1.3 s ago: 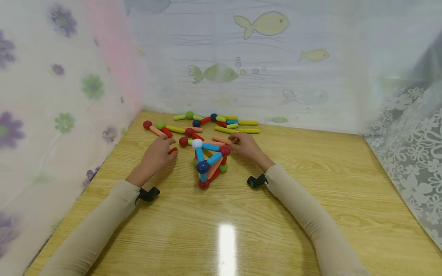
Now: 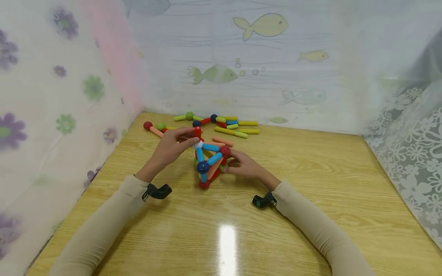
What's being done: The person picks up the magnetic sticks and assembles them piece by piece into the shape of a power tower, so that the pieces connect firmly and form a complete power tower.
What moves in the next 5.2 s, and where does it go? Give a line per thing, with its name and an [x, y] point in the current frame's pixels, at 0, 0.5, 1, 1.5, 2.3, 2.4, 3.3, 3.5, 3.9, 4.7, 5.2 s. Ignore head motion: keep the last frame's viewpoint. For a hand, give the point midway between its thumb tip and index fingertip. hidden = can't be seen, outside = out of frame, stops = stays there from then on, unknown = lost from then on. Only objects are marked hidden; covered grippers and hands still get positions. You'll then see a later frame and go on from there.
short red magnetic stick: hidden [167, 133] [169, 134] [173, 133] [201, 156] stops
green magnetic ball: [161, 126] [161, 126] [161, 126] [161, 126] [161, 126] [161, 126] [177, 144] [186, 127] [198, 123] stops
left hand: [196, 136] [165, 127] [167, 137] [173, 135] [198, 155] [199, 156] [178, 143] [185, 127] [197, 122] [189, 125] [186, 144]

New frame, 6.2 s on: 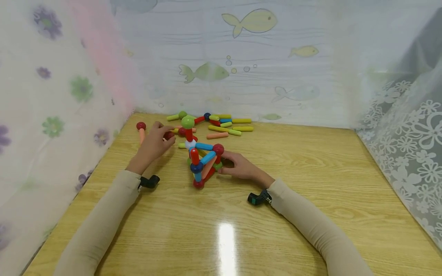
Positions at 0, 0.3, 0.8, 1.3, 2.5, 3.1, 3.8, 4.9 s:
red magnetic ball: [168, 136] [169, 123] [191, 143] stops
short light green magnetic stick: [183, 146] [183, 146] [183, 146] [183, 146] [174, 131] [170, 112] [217, 134] [218, 139]
left hand: [174, 134] [169, 121] [189, 141] [169, 138] [173, 131] [169, 110] [216, 131] [217, 131]
right hand: [213, 163] [213, 163] [213, 163] [213, 163] [213, 163] [219, 149] [224, 143] [222, 144]

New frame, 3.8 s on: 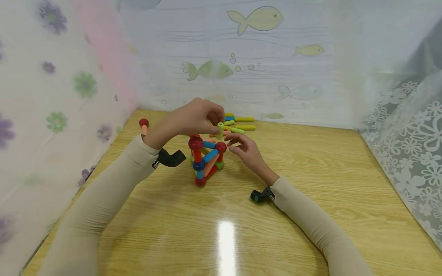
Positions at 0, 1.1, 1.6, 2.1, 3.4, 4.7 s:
magnetic stick tower: [207, 159] [207, 159] [207, 159] [208, 159] [197, 163] [197, 163]
short light green magnetic stick: [220, 132] [221, 137] [208, 140] stops
left hand: [219, 129] [220, 130] [189, 110] [193, 152] [191, 168] [192, 172]
right hand: [226, 142] [225, 143] [229, 133] [228, 129] [203, 123] [211, 122]

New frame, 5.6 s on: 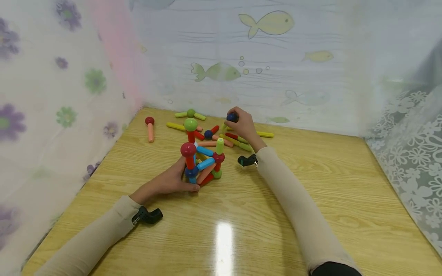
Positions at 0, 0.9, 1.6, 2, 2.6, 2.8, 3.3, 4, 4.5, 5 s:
short red magnetic stick: [190, 163] [190, 163] [190, 163] [190, 163] [190, 163] [190, 163] [190, 163] [189, 161] [189, 160] [183, 157]
dark blue magnetic ball: [231, 118] [238, 146] [239, 154] [233, 121] [221, 134] [222, 134] [221, 135] [225, 136] [223, 139] [219, 140]
short light green magnetic stick: hidden [229, 151] [231, 152] [233, 154] [233, 154] [233, 154] [232, 153] [211, 132] [207, 142] [201, 142]
left hand: [202, 167] [203, 168] [203, 168] [203, 166] [200, 169] [200, 169] [200, 168] [201, 171] [202, 171] [195, 173]
right hand: [224, 119] [230, 150] [235, 159] [225, 124] [215, 136] [220, 128] [229, 154] [211, 133] [206, 143] [230, 119]

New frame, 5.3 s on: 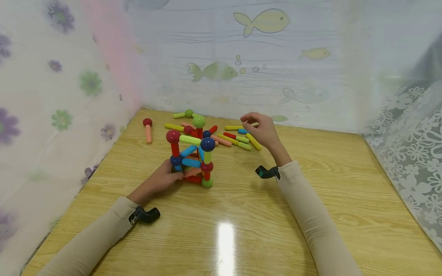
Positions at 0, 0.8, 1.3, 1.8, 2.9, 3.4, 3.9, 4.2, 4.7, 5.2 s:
magnetic stick tower: [193, 157] [194, 157] [195, 157] [195, 158] [200, 151] [202, 150] [203, 153] [203, 155] stops
short red magnetic stick: [200, 133] [206, 135] [209, 135] hidden [215, 135] [217, 131] [219, 150] [219, 155] [220, 158] [212, 162]
short red magnetic stick: [175, 150] [177, 144] [179, 143] [179, 143] [185, 130] [192, 131] [200, 131] [203, 134] [206, 135] [211, 138]
green magnetic ball: [199, 122] [206, 123] [208, 123] [208, 123] [217, 123] [218, 119] [221, 138] [221, 143] [221, 147] [213, 150]
red magnetic ball: [173, 136] [176, 132] [178, 130] [178, 130] [186, 118] [187, 118] [199, 120] [203, 122] [206, 124] [209, 124]
short light green magnetic stick: [208, 157] [205, 161] [205, 160] [205, 160] [193, 153] [202, 151] [186, 156] [186, 157] [185, 156] [183, 150]
dark blue magnetic ball: [208, 144] [204, 148] [204, 147] [204, 147] [192, 141] [201, 139] [185, 144] [184, 145] [183, 144] [180, 137]
short light green magnetic stick: [191, 140] [190, 140] [191, 139] [191, 139] [188, 128] [194, 127] [193, 130] stops
short light green magnetic stick: [242, 140] [241, 141] [225, 125] [210, 132] [205, 131] [210, 127] [203, 140] [203, 144] [202, 145] [196, 143]
short light green magnetic stick: [244, 146] [244, 146] [244, 146] hidden [240, 153] [241, 149] [233, 125] [219, 128] [214, 135] [211, 136]
left hand: [190, 165] [183, 168] [185, 165] [188, 164] [182, 148] [192, 154] [196, 164] [197, 166] [195, 167] [194, 161]
right hand: [239, 123] [235, 142] [224, 122] [212, 132] [237, 143] [236, 148] [231, 119] [218, 122] [212, 130] [231, 121]

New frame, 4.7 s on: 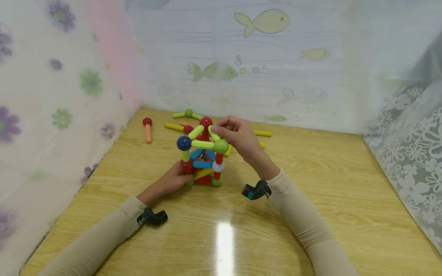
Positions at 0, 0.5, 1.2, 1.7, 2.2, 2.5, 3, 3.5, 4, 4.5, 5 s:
short red magnetic stick: [220, 158] [212, 161] [195, 160] [197, 160] [197, 160] [197, 160] [191, 159] [178, 153] [178, 147] [180, 138] [180, 138]
short red magnetic stick: [206, 135] [211, 137] [219, 141] [219, 138] [219, 139] [219, 140] [219, 141] [211, 149] [203, 163] [196, 159] [196, 159]
green magnetic ball: [221, 146] [213, 150] [193, 148] [195, 147] [195, 148] [195, 148] [190, 147] [176, 141] [175, 134] [177, 125] [178, 125]
red magnetic ball: [206, 123] [210, 124] [219, 129] [219, 129] [220, 130] [220, 130] [219, 132] [212, 137] [203, 151] [196, 147] [196, 147]
short light green magnetic stick: [185, 156] [183, 149] hidden hidden hidden hidden hidden hidden [210, 133] stops
dark blue magnetic ball: [184, 143] [180, 137] [187, 123] [187, 122] [188, 123] [188, 123] [189, 122] [192, 118] [208, 124] [211, 124] [212, 124]
short light green magnetic stick: [195, 133] [196, 130] [203, 126] [203, 125] [204, 126] [204, 126] [204, 126] [202, 127] [206, 137] stops
short light green magnetic stick: [202, 144] [197, 143] [190, 134] [191, 134] [191, 134] [191, 134] [189, 133] [184, 129] [192, 130] [195, 125] [194, 125]
short light green magnetic stick: [214, 134] [211, 135] [207, 138] [208, 136] [209, 137] [209, 137] [205, 139] [194, 139] [189, 143] [186, 135] [186, 135]
long yellow magnetic stick: [229, 150] [229, 150] [233, 132] [215, 151] [212, 150] [212, 150] [206, 150] [195, 151] [190, 154] [186, 147] [185, 147]
long peach magnetic stick: hidden hidden hidden hidden hidden hidden hidden [219, 147] [218, 143] [223, 146] [227, 146]
left hand: [195, 167] [194, 161] [190, 155] [197, 161] [197, 160] [197, 161] [195, 162] [190, 163] [190, 159] [186, 151] [185, 150]
right hand: [213, 130] [231, 121] [233, 136] [210, 154] [204, 155] [204, 155] [212, 149] [232, 132] [213, 143] [225, 142] [226, 148]

